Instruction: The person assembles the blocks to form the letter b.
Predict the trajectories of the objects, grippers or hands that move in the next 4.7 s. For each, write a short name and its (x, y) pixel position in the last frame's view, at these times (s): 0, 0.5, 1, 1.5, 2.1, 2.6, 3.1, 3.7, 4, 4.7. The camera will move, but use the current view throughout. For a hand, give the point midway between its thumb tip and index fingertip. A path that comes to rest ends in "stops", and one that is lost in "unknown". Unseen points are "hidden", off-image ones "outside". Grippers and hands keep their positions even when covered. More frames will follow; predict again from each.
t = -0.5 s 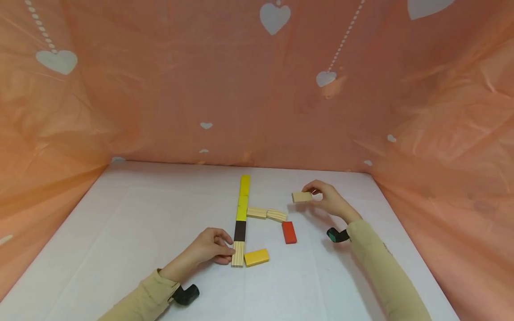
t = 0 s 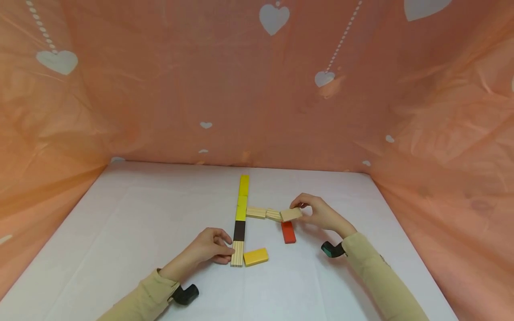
plain light wooden block: (291, 214) (279, 240) (278, 248) stops
right hand: (290, 215) (279, 241) (276, 248) (275, 249) (275, 251) (282, 238) (288, 233) (285, 228) (285, 221) (286, 219)

